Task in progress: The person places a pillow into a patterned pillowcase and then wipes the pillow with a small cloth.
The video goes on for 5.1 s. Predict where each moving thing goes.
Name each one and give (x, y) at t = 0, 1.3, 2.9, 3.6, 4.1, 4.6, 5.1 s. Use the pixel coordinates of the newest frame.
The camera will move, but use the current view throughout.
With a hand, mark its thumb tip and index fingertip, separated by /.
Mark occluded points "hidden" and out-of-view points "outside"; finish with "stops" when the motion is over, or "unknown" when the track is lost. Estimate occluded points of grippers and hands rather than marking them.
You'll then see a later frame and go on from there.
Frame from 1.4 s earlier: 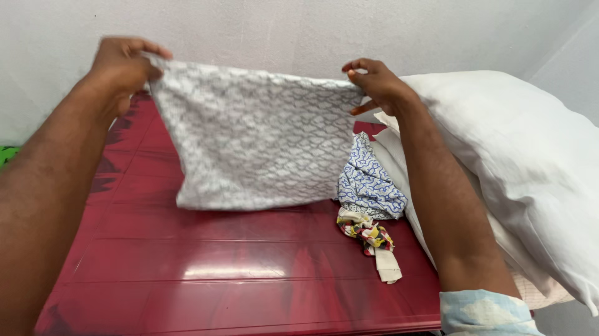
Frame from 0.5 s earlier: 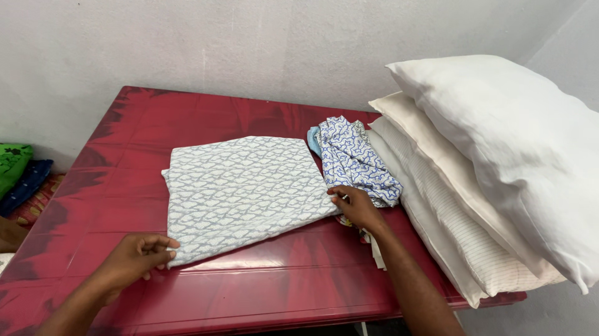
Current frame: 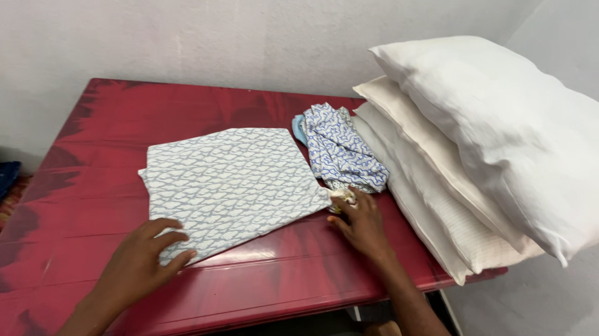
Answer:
white pillowcase with grey cloud pattern: (229, 189) (229, 189) (229, 189) (229, 189) (212, 184) (158, 178) (218, 184)
small multicolored cloth: (343, 199) (220, 109) (223, 162) (305, 174) (310, 163) (252, 195) (281, 70)
left hand: (193, 251)/(182, 240) (222, 263)/(225, 226) (200, 218)/(174, 195) (200, 260)/(178, 259) (174, 275)/(163, 235) (171, 122)/(156, 94) (146, 143)/(132, 130)
right hand: (331, 220)/(336, 198) (243, 127)/(230, 122) (252, 183)/(248, 175) (318, 197)/(305, 183) (323, 169)/(325, 161) (257, 227)/(256, 180) (294, 96)/(298, 84)

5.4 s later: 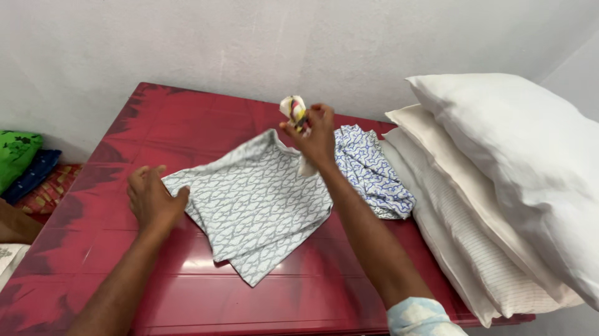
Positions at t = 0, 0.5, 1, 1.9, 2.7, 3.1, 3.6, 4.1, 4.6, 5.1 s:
white pillowcase with grey cloud pattern: (255, 201) (246, 182) (246, 182) (246, 182) (257, 198) (260, 201) (243, 190) (245, 188) (245, 188) (237, 188)
small multicolored cloth: (297, 115) (244, 200) (254, 194) (227, 178) (329, 163) (331, 172) (312, 180) (221, 221) (307, 144) (333, 174)
left hand: (187, 189)/(166, 171) (229, 272)/(204, 215) (226, 282)/(222, 234) (234, 309)/(237, 266) (226, 284)/(228, 255) (222, 220)/(226, 212) (196, 173)/(171, 156) (251, 317)/(256, 270) (253, 317)/(257, 268) (245, 285)/(225, 248)
right hand: (281, 131)/(298, 122) (268, 210)/(254, 206) (278, 210)/(263, 196) (255, 187)/(235, 186) (333, 180)/(329, 172) (335, 187)/(336, 176) (317, 198)/(317, 186) (236, 237)/(216, 237) (312, 164)/(305, 151) (338, 198)/(328, 186)

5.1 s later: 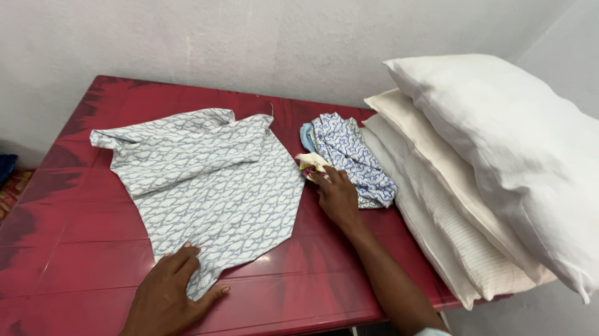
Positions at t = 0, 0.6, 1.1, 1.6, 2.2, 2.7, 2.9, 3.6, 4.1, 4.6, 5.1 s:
white pillowcase with grey cloud pattern: (211, 187) (205, 194) (192, 185) (195, 184) (215, 192) (217, 203) (217, 205) (217, 205) (216, 204) (207, 101) (227, 177)
small multicolored cloth: (313, 167) (328, 178) (327, 179) (330, 177) (329, 167) (309, 176) (285, 182) (313, 172) (299, 178) stops
left hand: (223, 288)/(200, 251) (260, 271)/(237, 237) (241, 195)/(251, 200) (283, 225)/(269, 203) (281, 236)/(272, 218) (263, 300)/(265, 258) (257, 262)/(246, 228) (190, 229)/(152, 205) (138, 171)/(144, 172) (62, 45)/(67, 49) (117, 127)/(115, 123)
right hand: (319, 191)/(307, 179) (335, 195)/(334, 186) (331, 193)/(330, 183) (334, 191)/(334, 182) (330, 190)/(333, 179) (318, 198)/(313, 184) (300, 200)/(295, 189) (279, 177)/(279, 168) (278, 146)/(282, 146) (319, 54)/(317, 59) (288, 113)/(276, 77)

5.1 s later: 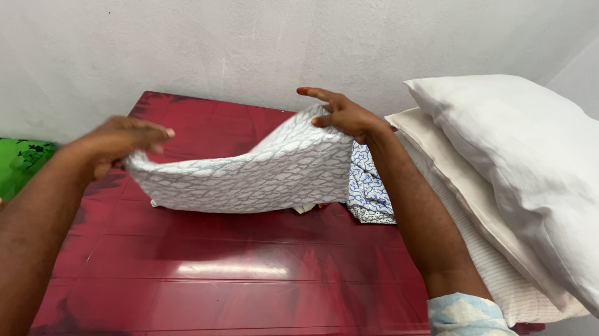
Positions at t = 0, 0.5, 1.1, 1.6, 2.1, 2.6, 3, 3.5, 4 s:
white pillowcase with grey cloud pattern: (253, 177) (221, 162) (234, 126) (254, 179) (403, 201) (377, 173) (377, 174) (373, 163) (373, 163)
small multicolored cloth: (309, 207) (309, 207) (309, 207) (309, 207) (309, 207) (309, 207) (309, 207) (336, 193) (410, 243)
left hand: (164, 133)/(163, 131) (148, 117)/(149, 115) (127, 77)/(120, 72) (250, 108)/(257, 114) (289, 194)/(291, 197) (292, 227)/(289, 224) (288, 240)/(287, 231) (276, 221)/(274, 220) (291, 232)/(280, 207)
right hand: (311, 122)/(302, 90) (324, 91)/(318, 73) (334, 93)/(338, 90) (279, 135)/(289, 122) (426, 134)/(433, 124) (350, 169)/(359, 153) (349, 173)/(357, 159) (289, 228)/(296, 202) (386, 268)/(394, 243)

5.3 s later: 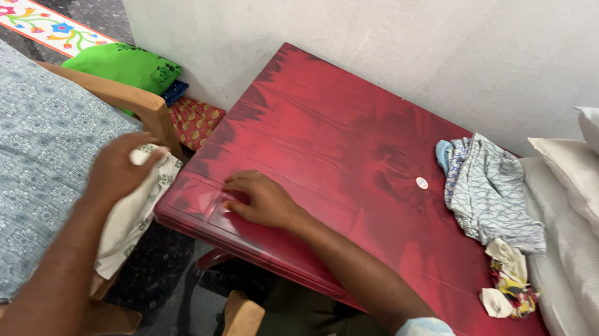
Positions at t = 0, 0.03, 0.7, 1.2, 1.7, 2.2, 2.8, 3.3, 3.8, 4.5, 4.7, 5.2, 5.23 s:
blue floral pillowcase: (42, 159) (42, 159) (19, 169) (32, 170) (16, 116) (203, 89) (365, 183) (376, 185) (378, 178) (393, 183) (400, 174) (421, 168) (421, 168)
cream white pillow: hidden hidden outside outside hidden hidden (309, 252) (337, 251) (348, 245) (353, 247) (362, 227) (380, 214) (380, 213)
left hand: (164, 155)/(153, 143) (150, 152)/(137, 140) (1, 157)/outside (5, 155)/outside (50, 60)/(22, 64) (167, 13)/(163, 5) (335, 125)/(324, 92) (353, 171)/(330, 143) (358, 164)/(333, 136) (329, 249)/(331, 179) (340, 240)/(344, 169) (359, 212)/(355, 171) (359, 212)/(354, 172)
right hand: (227, 207)/(225, 191) (218, 203)/(216, 187) (76, 175)/(85, 184) (81, 192)/(105, 201) (102, 158)/(105, 174) (285, 136)/(268, 125) (427, 163)/(419, 152) (394, 176)/(408, 162) (383, 175)/(399, 156) (370, 266)/(382, 216) (391, 238)/(404, 200) (387, 236)/(385, 220) (385, 234)/(384, 217)

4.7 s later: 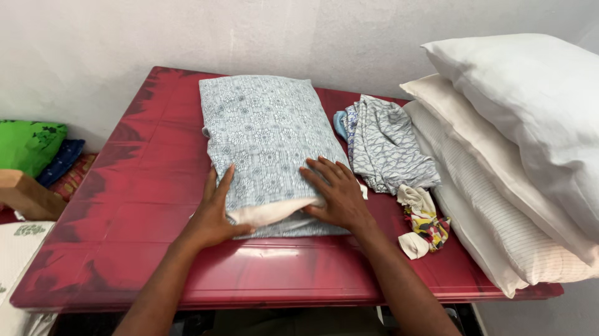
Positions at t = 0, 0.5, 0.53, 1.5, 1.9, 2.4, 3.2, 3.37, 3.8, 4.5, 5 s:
blue floral pillowcase: (270, 149) (283, 139) (283, 139) (274, 130) (271, 121) (276, 110) (264, 109) (268, 112) (262, 111) (256, 131) (256, 131)
cream white pillow: (271, 213) (280, 193) (279, 193) (263, 173) (267, 160) (263, 146) (265, 154) (256, 166) (241, 170) (270, 197) (292, 171)
left hand: (254, 234)/(231, 164) (260, 200)/(236, 162) (260, 200)/(235, 164) (245, 187)/(237, 156) (235, 184)/(228, 167) (292, 193)/(277, 157) (257, 164)/(226, 134) (289, 189)/(295, 159) (300, 181)/(299, 153) (330, 200)/(328, 180) (347, 144)/(321, 138)
right hand: (305, 210)/(300, 170) (297, 211)/(286, 197) (294, 210)/(284, 195) (282, 175)/(270, 156) (287, 159)/(273, 141) (281, 158)/(272, 139) (317, 181)/(319, 147) (322, 173)/(329, 146) (318, 181)/(327, 146) (323, 169)/(335, 136) (324, 175)/(347, 153)

